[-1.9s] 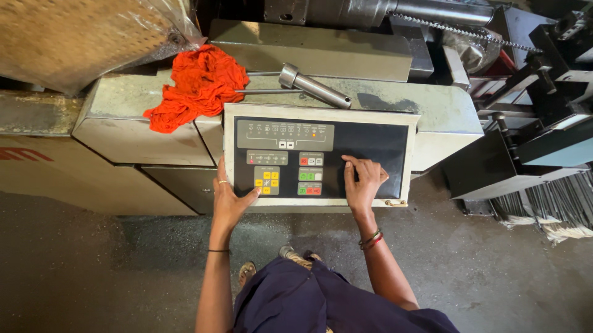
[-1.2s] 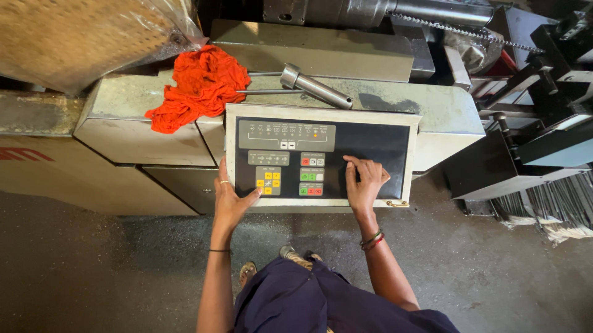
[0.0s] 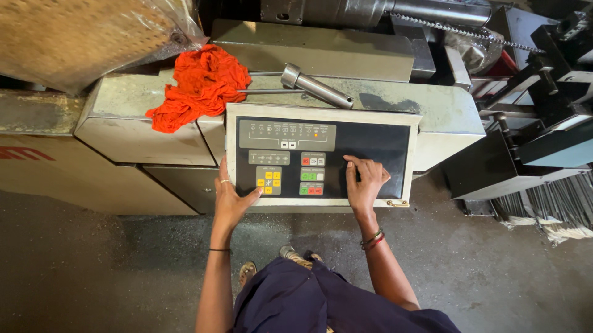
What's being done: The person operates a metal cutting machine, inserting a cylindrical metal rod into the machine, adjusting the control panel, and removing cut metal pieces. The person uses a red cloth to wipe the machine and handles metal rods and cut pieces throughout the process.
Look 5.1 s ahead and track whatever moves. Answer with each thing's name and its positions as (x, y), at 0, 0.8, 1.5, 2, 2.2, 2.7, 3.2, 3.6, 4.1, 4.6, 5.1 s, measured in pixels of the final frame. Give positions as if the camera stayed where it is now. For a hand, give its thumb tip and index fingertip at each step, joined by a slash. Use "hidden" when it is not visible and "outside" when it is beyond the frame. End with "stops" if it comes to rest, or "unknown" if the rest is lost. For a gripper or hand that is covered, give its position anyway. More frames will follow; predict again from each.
left hand: (261, 193)/(222, 155) (262, 191)/(223, 155) (270, 181)/(223, 149) (268, 176)/(227, 147) (265, 173)/(229, 148) (253, 173)/(225, 151) stops
right hand: (349, 163)/(346, 158) (350, 162)/(347, 157) (325, 182)/(322, 178) (325, 174)/(320, 170) (304, 181)/(301, 175) (285, 183)/(282, 176) stops

